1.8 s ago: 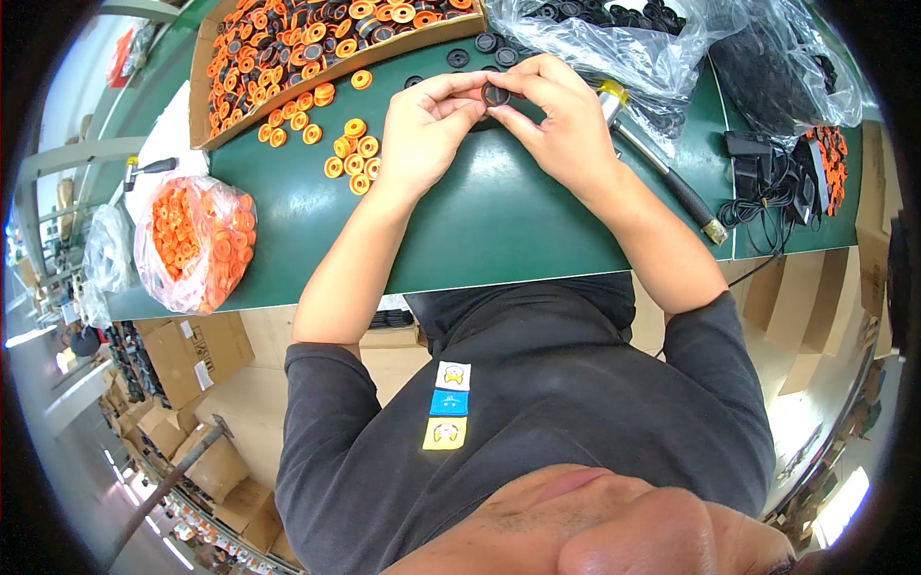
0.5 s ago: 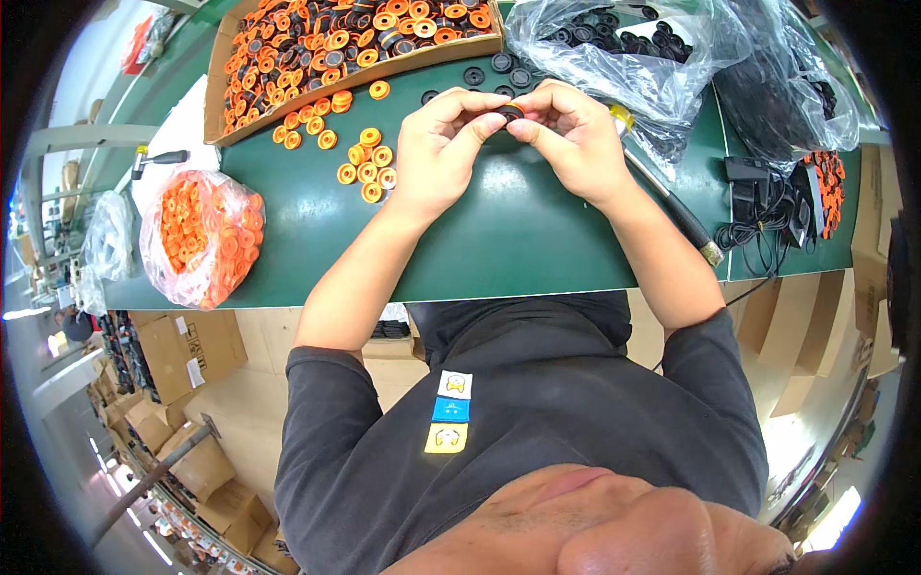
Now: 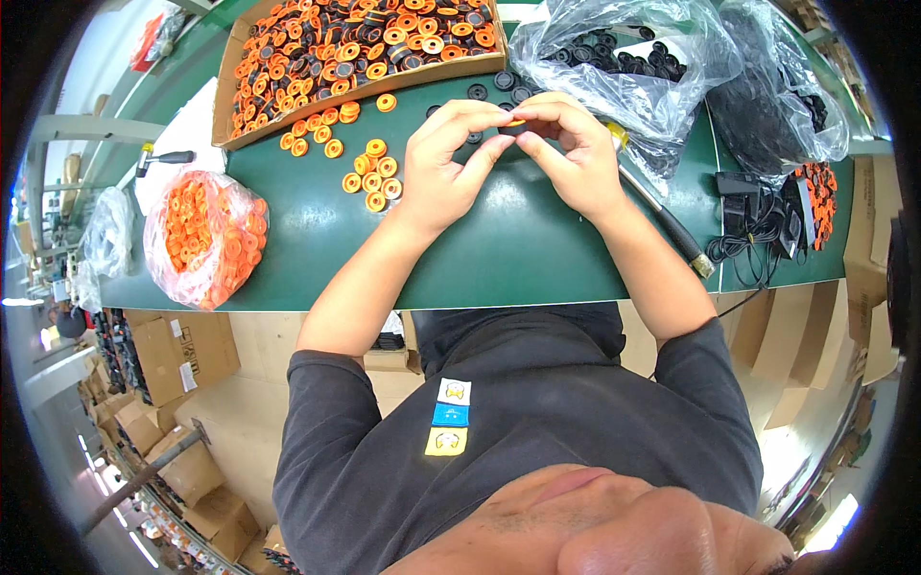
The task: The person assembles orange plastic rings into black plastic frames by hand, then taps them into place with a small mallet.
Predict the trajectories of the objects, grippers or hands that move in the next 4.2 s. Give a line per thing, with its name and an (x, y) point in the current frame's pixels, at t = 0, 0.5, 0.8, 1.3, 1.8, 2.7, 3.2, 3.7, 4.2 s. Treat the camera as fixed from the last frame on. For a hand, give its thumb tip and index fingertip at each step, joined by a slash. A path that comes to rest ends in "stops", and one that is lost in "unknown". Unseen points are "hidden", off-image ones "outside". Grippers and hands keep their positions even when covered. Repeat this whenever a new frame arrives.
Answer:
black frame with orange ring: (512, 122) (511, 129) (514, 122) (505, 123) (494, 121) hidden hidden hidden hidden
orange plastic ring: (386, 102) (386, 102) (386, 102) (386, 102) (386, 102) (420, 105) (436, 107) (475, 110) (501, 116)
black plastic frame: hidden hidden hidden hidden hidden hidden hidden (503, 160) (521, 117)
left hand: (502, 139)/(505, 116) (504, 139)/(507, 123) (509, 138)/(508, 111) (499, 139)/(501, 109) (493, 128)/(488, 112) (403, 109)/(396, 92) (429, 109)/(426, 103) (478, 118)/(476, 92) (509, 129)/(513, 98)
right hand: (517, 138)/(514, 116) (518, 141)/(517, 127) (523, 122)/(515, 109) (518, 140)/(510, 116) (509, 136)/(503, 112) (483, 171)/(465, 135) (499, 174)/(483, 149) (505, 174)/(490, 153) (520, 134)/(526, 114)

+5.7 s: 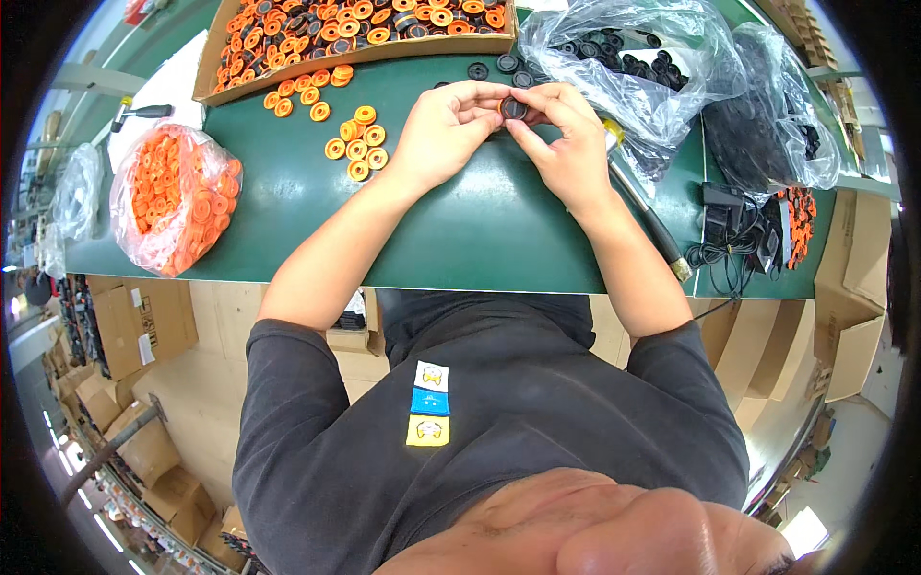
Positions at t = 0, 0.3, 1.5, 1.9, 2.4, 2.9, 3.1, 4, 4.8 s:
left hand: (500, 117)/(510, 92) (498, 119)/(507, 94) (503, 119)/(515, 97) (504, 117)/(514, 100) (503, 113)/(496, 76) (505, 124)/(501, 84) (505, 122)/(508, 84) (511, 121)/(514, 92) (510, 130)/(519, 87)
right hand: (511, 125)/(512, 94) (509, 127)/(511, 99) (512, 122)/(511, 102) (510, 125)/(510, 108) (514, 124)/(510, 94) (519, 122)/(512, 95) (519, 122)/(514, 95) (521, 121)/(523, 99) (509, 132)/(507, 115)

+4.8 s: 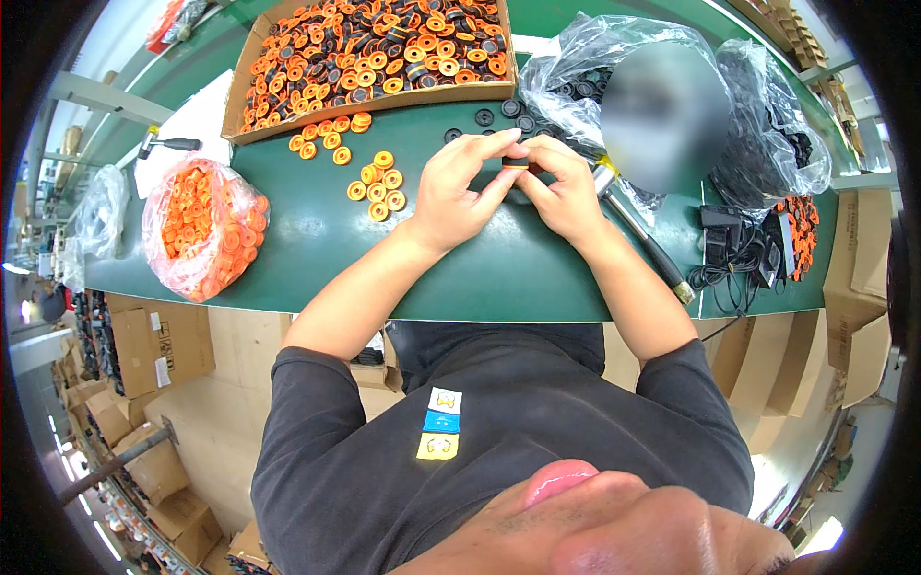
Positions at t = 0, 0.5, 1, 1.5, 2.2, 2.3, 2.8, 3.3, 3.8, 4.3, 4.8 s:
orange plastic ring: (361, 121) (361, 121) hidden hidden (472, 115) (472, 118) (463, 108) (461, 100) (480, 119) (506, 146) (509, 144)
black plastic frame: hidden hidden (476, 178) (476, 178) (476, 178) (476, 178) (476, 178) (476, 178) (500, 156) (510, 147) (516, 145)
left hand: (514, 172)/(518, 132) (506, 158)/(508, 138) (374, 49)/(367, 36) (372, 124)/(370, 113) (461, 108)/(456, 106) (466, 111)/(462, 109) (455, 104)/(453, 99) (460, 100)/(461, 96) (481, 123)/(479, 108) (515, 157)/(519, 128) (514, 156)/(518, 127)
right hand: (514, 173)/(511, 157) (504, 176)/(506, 154) (494, 180)/(486, 158) (466, 176)/(451, 149) (479, 503)/(455, 528) (496, 556)/outside (490, 353)/(517, 334) (490, 193)/(484, 170) (506, 169)/(503, 147) (525, 157)/(531, 136) (524, 159)/(524, 124)

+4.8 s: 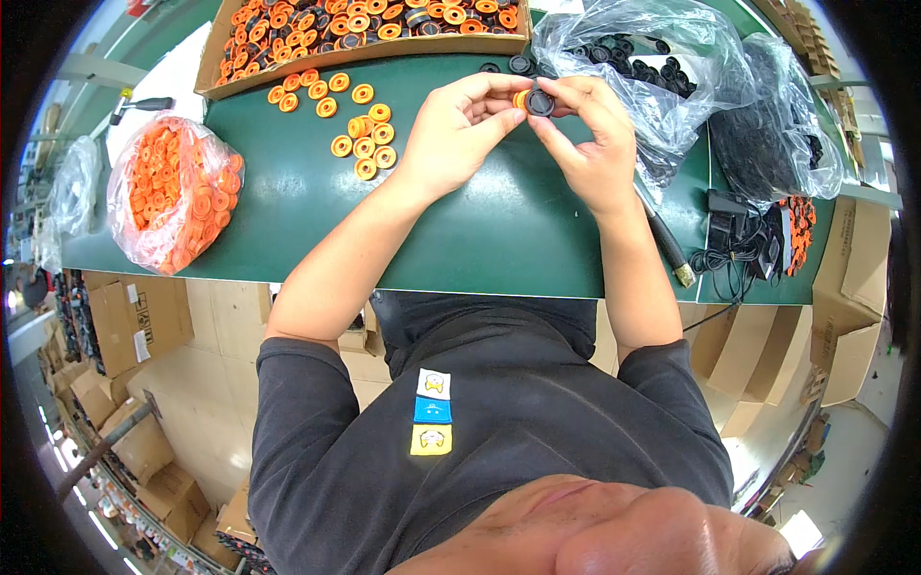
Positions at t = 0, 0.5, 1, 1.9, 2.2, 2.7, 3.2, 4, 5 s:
left hand: (524, 115)/(529, 85) (518, 115)/(533, 89) (517, 117)/(529, 92) (504, 114)/(521, 90) (502, 115)/(519, 91) (502, 116)/(518, 92) (501, 116)/(515, 88) (497, 117)/(509, 93) (510, 118)/(514, 98)
right hand: (534, 119)/(539, 81) (530, 122)/(539, 93) (528, 126)/(539, 94) (522, 126)/(534, 96) (520, 129)/(530, 99) (518, 130)/(531, 103) (517, 128)/(530, 105) (514, 130)/(531, 109) (522, 124)/(521, 99)

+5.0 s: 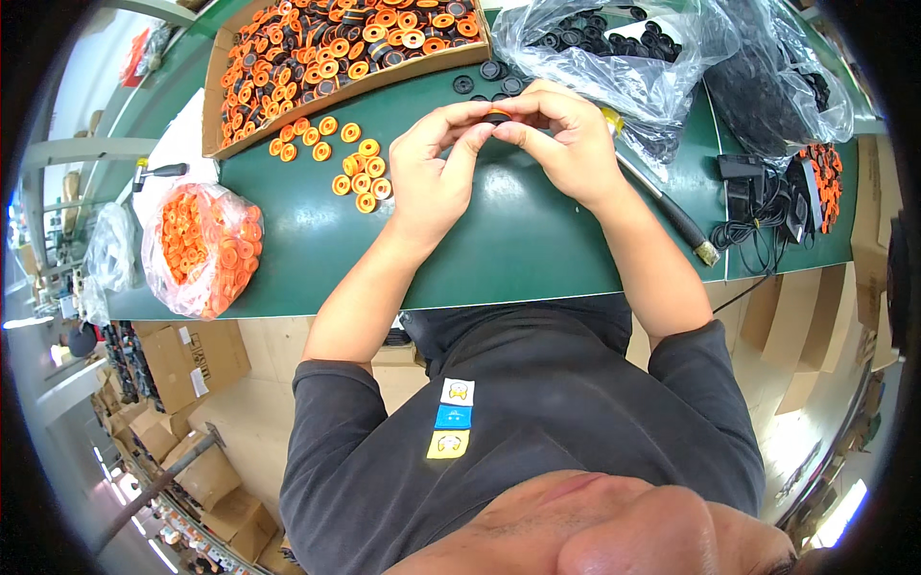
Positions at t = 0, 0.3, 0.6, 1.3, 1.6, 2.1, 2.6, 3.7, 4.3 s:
orange plastic ring: (497, 114) (494, 117) (496, 116) (496, 114) (498, 121) (501, 123) (501, 109) (535, 304) (532, 316)
left hand: (484, 128)/(485, 107) (483, 131)/(484, 110) (484, 132)/(484, 110) (487, 138)/(483, 105) (478, 127)/(488, 103) (483, 130)/(490, 103) (497, 133)/(498, 100) (522, 314)/(530, 291) (528, 323)/(528, 301)
right hand: (497, 132)/(491, 107) (497, 134)/(493, 114) (502, 136)/(498, 118) (508, 141)/(501, 106) (516, 121)/(500, 99) (520, 118)/(502, 100) (506, 112)/(501, 99) (542, 314)/(534, 291) (537, 326)/(529, 310)

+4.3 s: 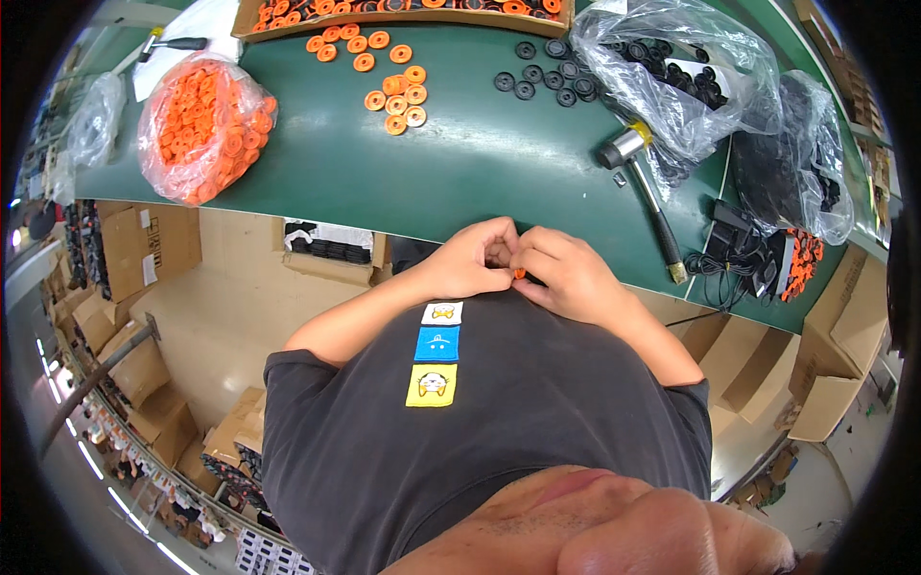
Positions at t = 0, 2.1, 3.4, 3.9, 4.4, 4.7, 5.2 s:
orange plastic ring: (518, 273) (534, 190) (540, 188) (539, 187) (542, 193) stops
black plastic frame: hidden (501, 185) (555, 191) (553, 191) (548, 194) (545, 194) (540, 195)
left hand: (510, 278)/(516, 259) (507, 202)/(505, 176) (538, 202)/(545, 176) (531, 200)/(547, 173) (531, 203)/(550, 177) (528, 204)/(547, 179) (523, 201)/(542, 179)
right hand: (520, 283)/(519, 267) (531, 207)/(540, 196) (553, 205)/(559, 180) (548, 210)/(559, 180) (547, 210)/(557, 183) (545, 211)/(555, 184) (542, 214)/(549, 187)

